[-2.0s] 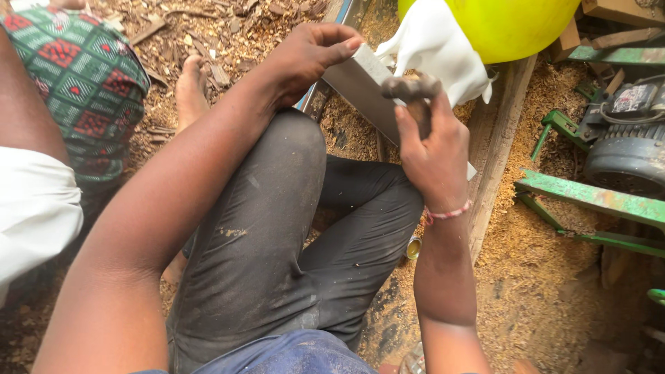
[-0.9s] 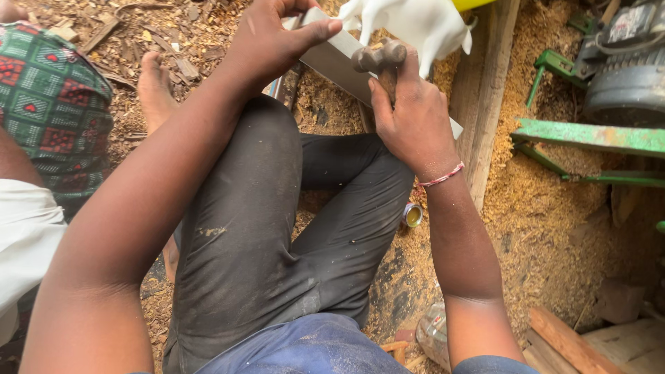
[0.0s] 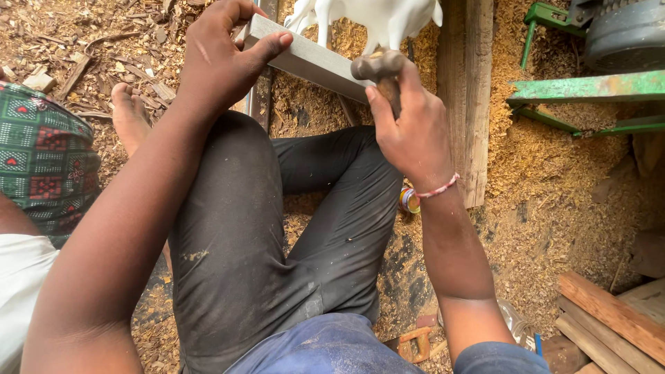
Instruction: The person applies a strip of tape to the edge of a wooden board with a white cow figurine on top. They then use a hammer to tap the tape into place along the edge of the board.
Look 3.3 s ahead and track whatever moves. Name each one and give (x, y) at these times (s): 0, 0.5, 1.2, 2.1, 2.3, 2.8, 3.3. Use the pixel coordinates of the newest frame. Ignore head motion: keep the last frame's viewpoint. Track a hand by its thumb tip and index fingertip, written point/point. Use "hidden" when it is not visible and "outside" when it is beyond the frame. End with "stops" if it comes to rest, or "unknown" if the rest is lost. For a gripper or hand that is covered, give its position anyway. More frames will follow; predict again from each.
grey board with white cow figurine: (341, 60) (345, 61) (357, 63) (370, 69) (371, 70) (370, 71) (362, 67)
ball-peen hammer with wooden handle: (384, 81) (401, 93) (432, 109) (468, 122) (470, 128) (475, 131) (455, 117)
left hand: (284, 40)/(262, 21) (292, 50)/(282, 23) (294, 49)/(287, 19) (296, 39)/(289, 20) (293, 41)/(288, 23) (284, 37)/(283, 20) (273, 37)/(275, 22)
right hand: (370, 89)/(386, 61) (389, 100)/(406, 75) (421, 110)/(438, 90) (453, 124)/(470, 107) (457, 129)/(471, 117) (463, 132)/(476, 119) (440, 119)/(459, 99)

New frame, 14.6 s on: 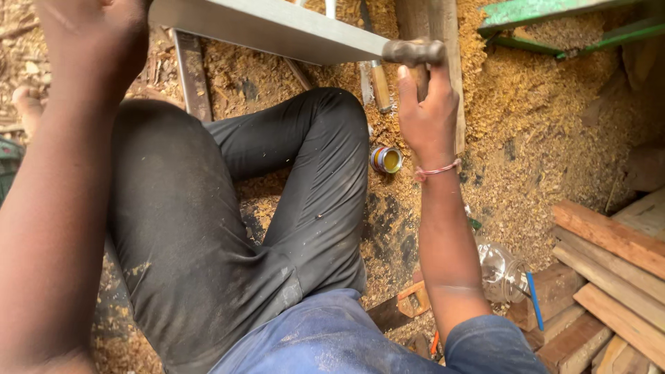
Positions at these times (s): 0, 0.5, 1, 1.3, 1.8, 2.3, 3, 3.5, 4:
grey board with white cow figurine: hidden (283, 21) (273, 31) (266, 28) (249, 27) (232, 16) (230, 15) (237, 15) (254, 29)
ball-peen hammer with wooden handle: (417, 68) (418, 66) (393, 51) (351, 45) (276, 25) outside outside (191, 7) (271, 58)
right hand: (408, 73)/(415, 65) (409, 70)/(416, 64) (379, 56)/(388, 41) (339, 48)/(353, 24) (265, 31)/outside (189, 6)/outside outside (176, 17)/outside (259, 66)/(272, 31)

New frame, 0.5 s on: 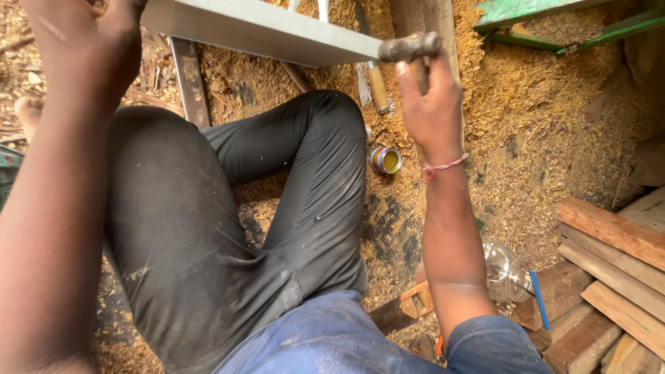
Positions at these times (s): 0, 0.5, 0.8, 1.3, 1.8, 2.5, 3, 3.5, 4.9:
grey board with white cow figurine: (276, 21) (265, 30) (258, 28) (241, 27) (224, 17) (222, 15) (229, 16) (246, 30) (253, 30)
ball-peen hammer with wooden handle: (415, 62) (388, 48) (343, 42) (260, 25) outside outside (157, 5) (253, 58) (245, 133)
left hand: (128, 4)/outside (138, 0)/outside outside outside outside outside outside outside outside
right hand: (404, 67)/(412, 60) (374, 52)/(383, 38) (333, 46)/(346, 22) (256, 31)/outside (179, 8)/outside outside (166, 20)/outside (251, 66)/(263, 31) (211, 147)/(209, 129)

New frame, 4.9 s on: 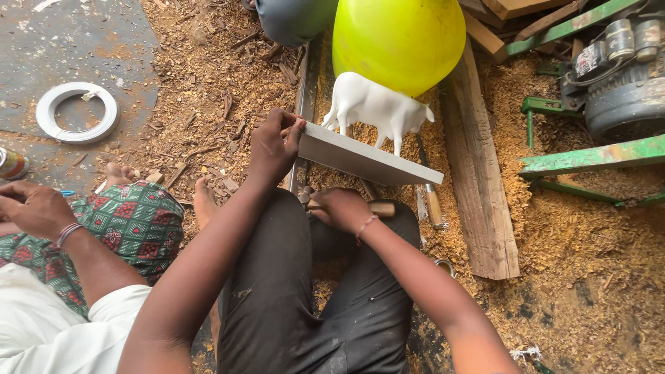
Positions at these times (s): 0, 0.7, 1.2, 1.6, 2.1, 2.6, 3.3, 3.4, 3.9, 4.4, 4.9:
ball-peen hammer with wooden handle: (343, 207) hidden hidden hidden (322, 209) stops
left hand: (301, 120)/(294, 119) (304, 123)/(297, 120) (304, 122)/(295, 120) (305, 121)/(297, 117) (304, 117)/(306, 113) (315, 87)/(306, 92) (314, 93)/(307, 103) (314, 94)/(307, 103) (317, 99)/(309, 109) (321, 104)/(312, 114) (354, 107)/(335, 115)
right hand: (313, 214)/(315, 202) (301, 207)/(297, 195) (305, 210)/(308, 200) (302, 207)/(301, 191) (313, 100)/(321, 71) (324, 106)/(336, 66) (380, 132)/(407, 97) (390, 137)/(420, 102) (432, 155)/(464, 130) (427, 125)/(450, 102) (398, 130)/(401, 114)

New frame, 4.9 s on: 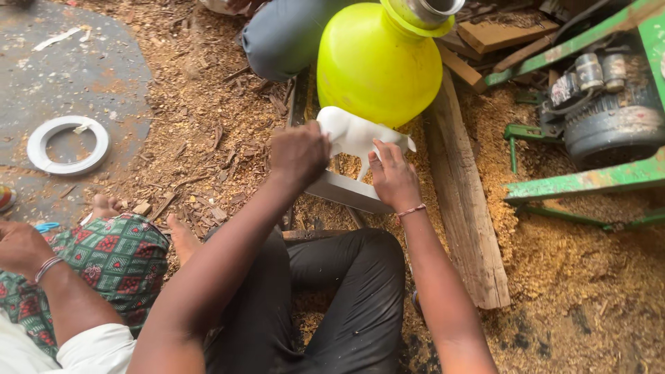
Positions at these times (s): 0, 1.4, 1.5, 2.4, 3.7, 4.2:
grey board with white cow figurine: (351, 175) (340, 170) (339, 168) (335, 168) (329, 167) (327, 168)
left hand: (329, 134)/(312, 142) (295, 135)/(265, 139) (304, 153)/(272, 152) (283, 154)/(285, 155) (274, 152)/(282, 151) (273, 153)/(278, 153)
right hand: (372, 154)/(376, 140) (366, 157)/(371, 145) (366, 156)/(371, 144) (364, 155)/(370, 142) stops

